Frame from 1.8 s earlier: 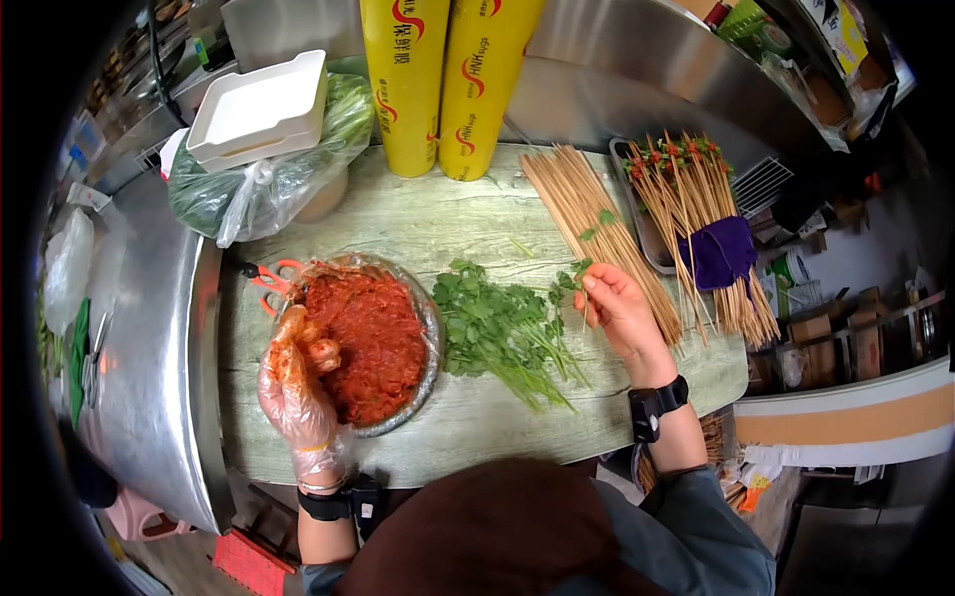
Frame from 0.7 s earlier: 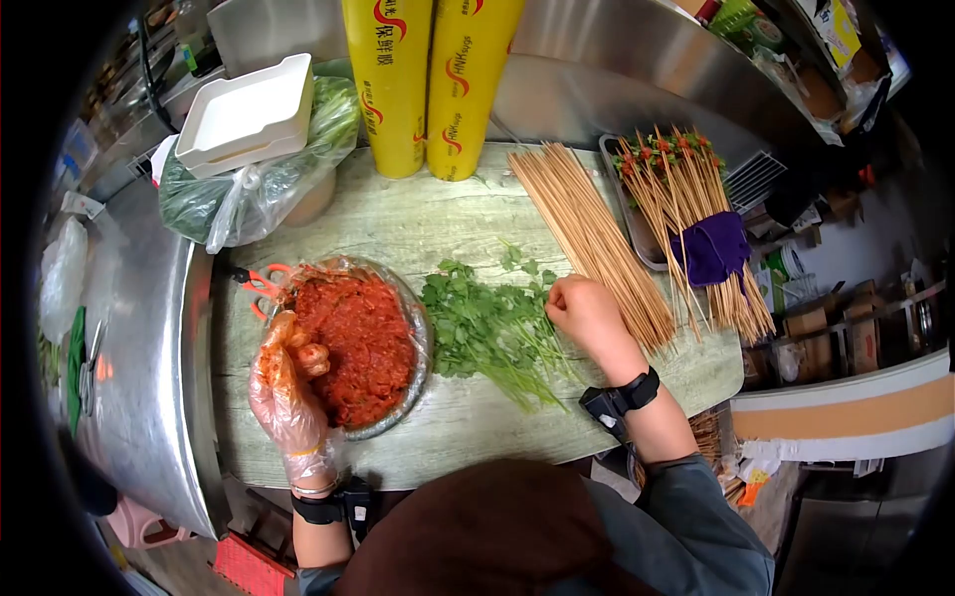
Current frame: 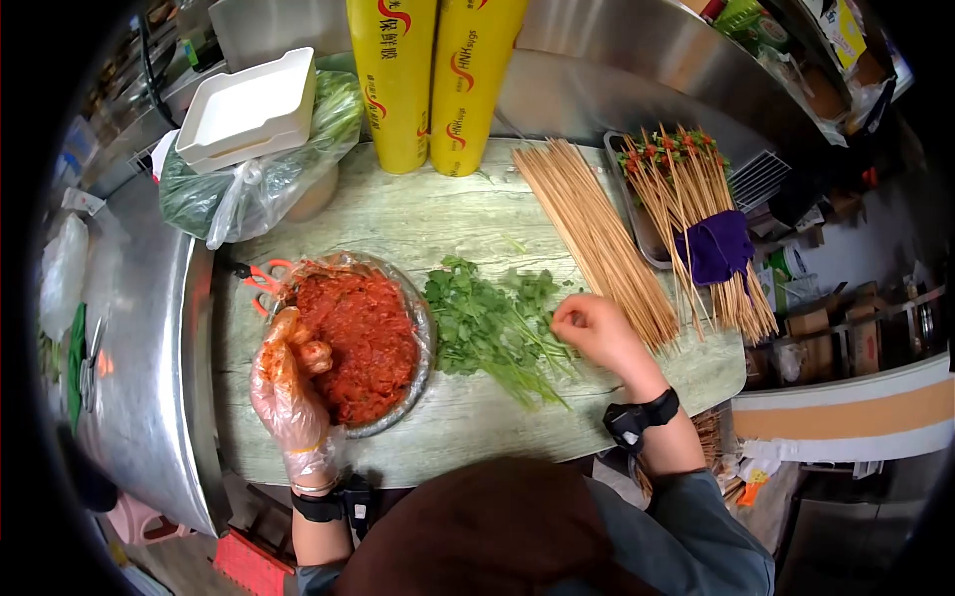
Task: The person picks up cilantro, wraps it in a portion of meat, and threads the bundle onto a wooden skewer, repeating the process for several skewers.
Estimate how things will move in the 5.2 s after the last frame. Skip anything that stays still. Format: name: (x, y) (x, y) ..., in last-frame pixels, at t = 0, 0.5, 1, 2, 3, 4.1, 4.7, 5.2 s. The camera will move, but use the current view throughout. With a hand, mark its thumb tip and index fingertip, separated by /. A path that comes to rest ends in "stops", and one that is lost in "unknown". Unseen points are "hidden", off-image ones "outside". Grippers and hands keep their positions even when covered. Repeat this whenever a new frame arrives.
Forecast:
small bunch of cilantro sprigs: (539, 302) (557, 266) (533, 300) (508, 291) (511, 281) (502, 301) (523, 297) (528, 273)
right hand: (558, 325)/(563, 324) (559, 308)/(550, 300) (547, 320)/(557, 316) (513, 325)/(503, 326) (527, 312)/(524, 312) (519, 309)/(525, 305) (538, 318)/(536, 316) (535, 317)/(531, 311)

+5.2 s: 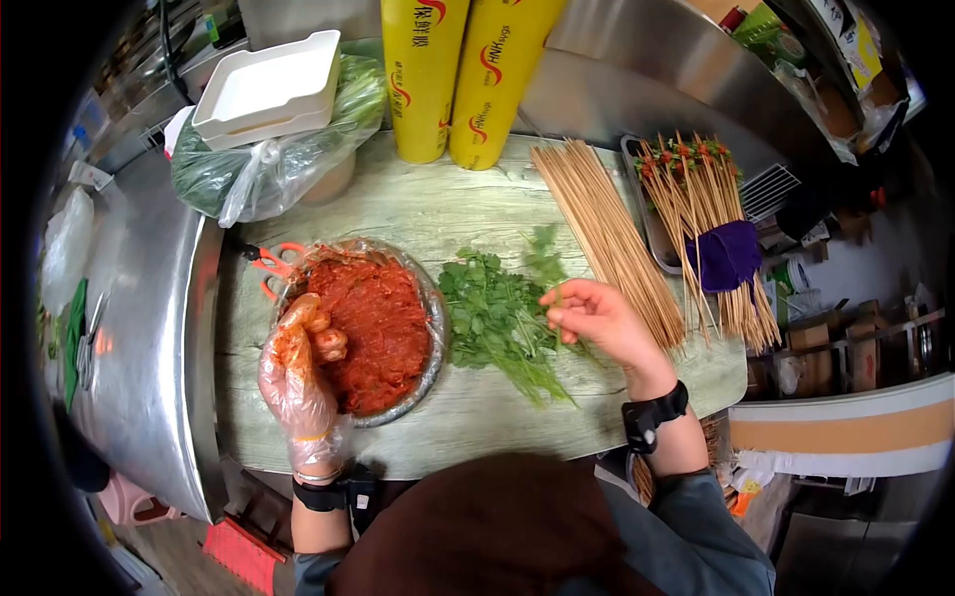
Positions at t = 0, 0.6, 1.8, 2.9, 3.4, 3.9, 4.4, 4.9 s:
small bunch of cilantro sprigs: (546, 270) (503, 294) (461, 308) (427, 366) (427, 361) (474, 364) (489, 360) (488, 360)
left hand: (295, 331)/(308, 306) (385, 365)/(388, 342) (372, 354)/(376, 334) (424, 376)/(425, 349) (415, 388)/(405, 365) (285, 363)/(279, 344) (345, 393)/(336, 381) (324, 368)/(314, 362)
right hand: (551, 314)/(547, 308) (537, 324)/(524, 329) (485, 329)/(473, 329) (450, 371)/(447, 356) (432, 373)/(426, 356) (496, 366)/(500, 353) (510, 358)/(516, 343) (510, 358)/(514, 343)

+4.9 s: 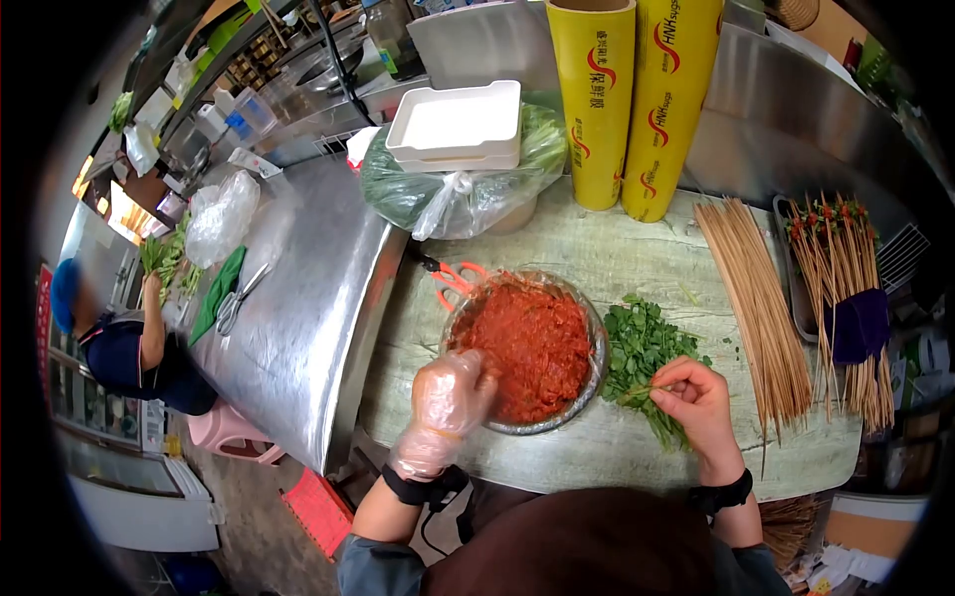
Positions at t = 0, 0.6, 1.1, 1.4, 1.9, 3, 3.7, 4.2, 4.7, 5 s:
small bunch of cilantro sprigs: (636, 395) (628, 391) (618, 390) (553, 405) (557, 386) (556, 378) (504, 334) (529, 324) (568, 385) (557, 380)
portion of red marinated meat: (480, 370) (472, 371) (492, 339) (503, 360) (546, 369) (537, 369) (494, 330) (517, 320) (552, 373) (549, 375)
pair of wooden skewers: hidden hidden hidden hidden hidden hidden (797, 284) (677, 321) (701, 348) (710, 346)
left hand: (489, 374)/(481, 367) (468, 360)/(478, 354) (499, 358)/(504, 346) (501, 355)/(522, 347) (544, 384)/(544, 366) (541, 380)/(540, 364) (486, 338)/(483, 316) (507, 334)/(504, 316) (554, 385)/(547, 367) (554, 376)/(546, 341)
right hand: (654, 396)/(660, 384) (650, 392)/(656, 381) (642, 390)/(642, 375) (580, 400)/(578, 388) (576, 380)/(583, 363) (770, 324)/(779, 323) (808, 277)/(792, 276) (650, 338)/(642, 334) (692, 325)/(662, 345) (690, 321)/(662, 344)

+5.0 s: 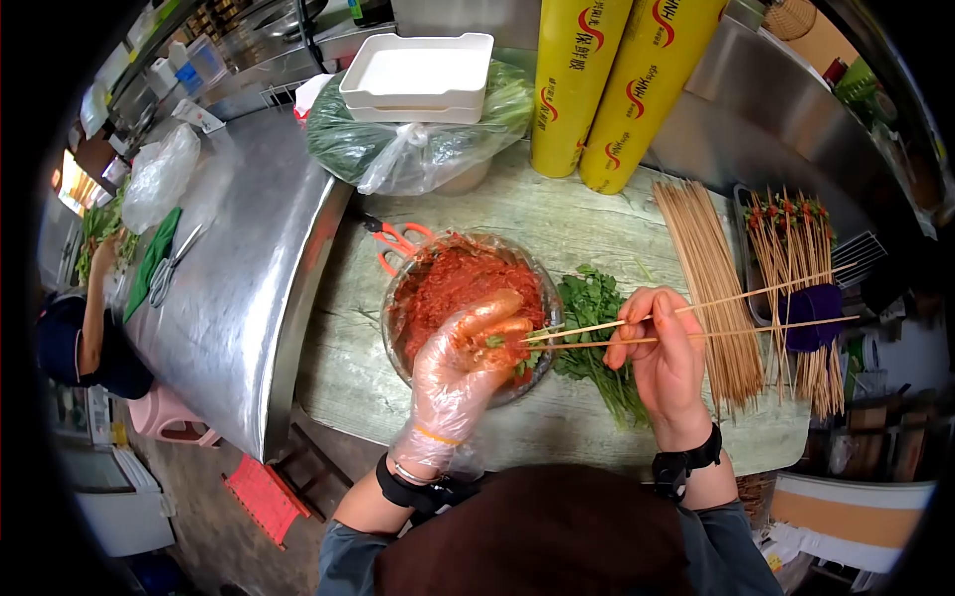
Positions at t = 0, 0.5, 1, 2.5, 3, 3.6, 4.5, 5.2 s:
small bunch of cilantro sprigs: (519, 353) (526, 345) (526, 345) (466, 266) (514, 269) hidden hidden hidden
portion of red marinated meat: (510, 347) (514, 346) (517, 343) (456, 272) (519, 259) hidden hidden hidden
pair of wooden skewers: (686, 322) (711, 320) (693, 299) (578, 438) (696, 327) (795, 269) hidden hidden
bunch of meat and cilantro skewers: hidden hidden hidden hidden (792, 264) (792, 264) (781, 269) (627, 281)
left hand: (517, 349)/(507, 310) (482, 332)/(513, 318) (495, 340)/(516, 330) (447, 279)/(456, 255) (399, 285)/(400, 248) (426, 316)/(419, 274) (429, 319)/(426, 276) (430, 314)/(432, 285)
right hand: (667, 296)/(636, 318) (653, 299)/(624, 324) (647, 289)/(621, 315) (491, 352)/(489, 343) (714, 332)/(694, 329) (822, 294)/(811, 279) (780, 351)/(786, 351) (682, 411)/(663, 412)

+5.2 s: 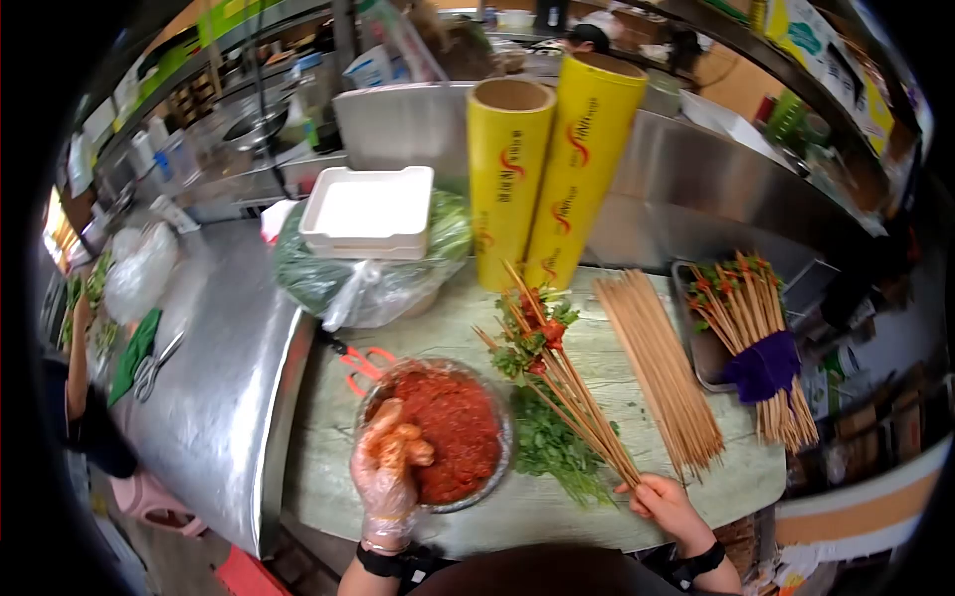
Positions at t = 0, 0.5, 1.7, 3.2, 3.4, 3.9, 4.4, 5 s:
bunch of meat and cilantro skewers: (567, 387) (544, 398) (559, 401) (717, 336) stops
small bunch of cilantro sprigs: hidden hidden hidden hidden hidden hidden (550, 445) (594, 411)
right hand: (636, 487)/(619, 491) (616, 499)/(609, 497) (623, 493)/(605, 503) (711, 422)/(716, 408) (639, 437)/(643, 428) (594, 405)/(598, 401) (559, 457)/(563, 453) (625, 419)/(617, 417)

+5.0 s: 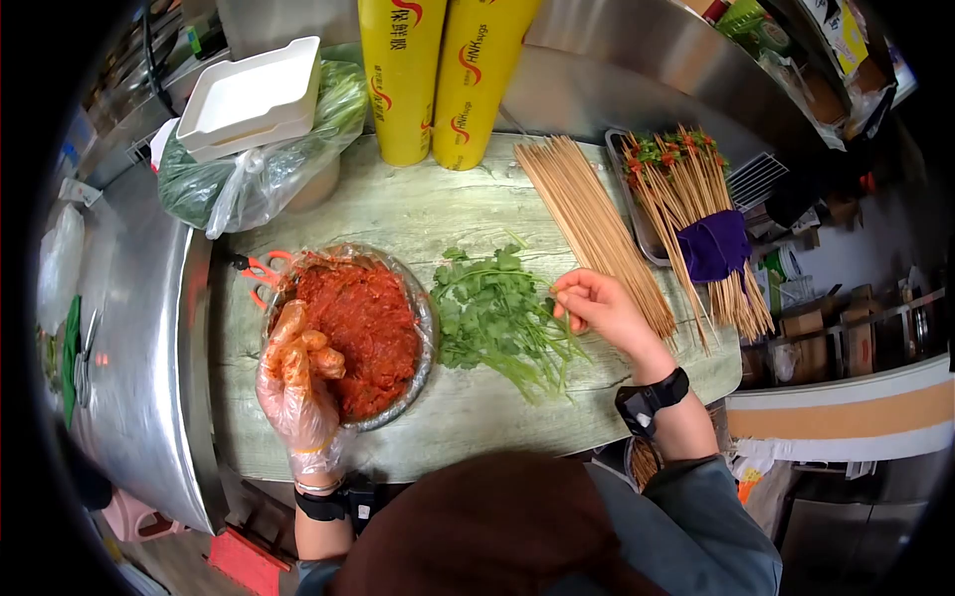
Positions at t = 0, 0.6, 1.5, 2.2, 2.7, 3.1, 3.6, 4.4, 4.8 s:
small bunch of cilantro sprigs: (525, 286) (516, 256) (501, 257) (531, 193) (493, 185) (493, 266) (409, 354) (364, 326) (356, 328)
left hand: (298, 348)/(296, 313) (297, 346)/(296, 312) (299, 348)/(298, 313) (297, 350)/(296, 317) (296, 349)/(298, 320) (314, 349)/(310, 322) (418, 368)/(408, 342) (335, 339)/(328, 331) (338, 343)/(334, 332)
right hand: (564, 294)/(554, 293) (564, 278)/(558, 274) (535, 265)/(532, 257) (552, 208)/(542, 207) (526, 210)/(511, 204) (516, 255)/(501, 248) (420, 350)/(407, 333) (418, 342)/(403, 314) (382, 358)/(370, 330)

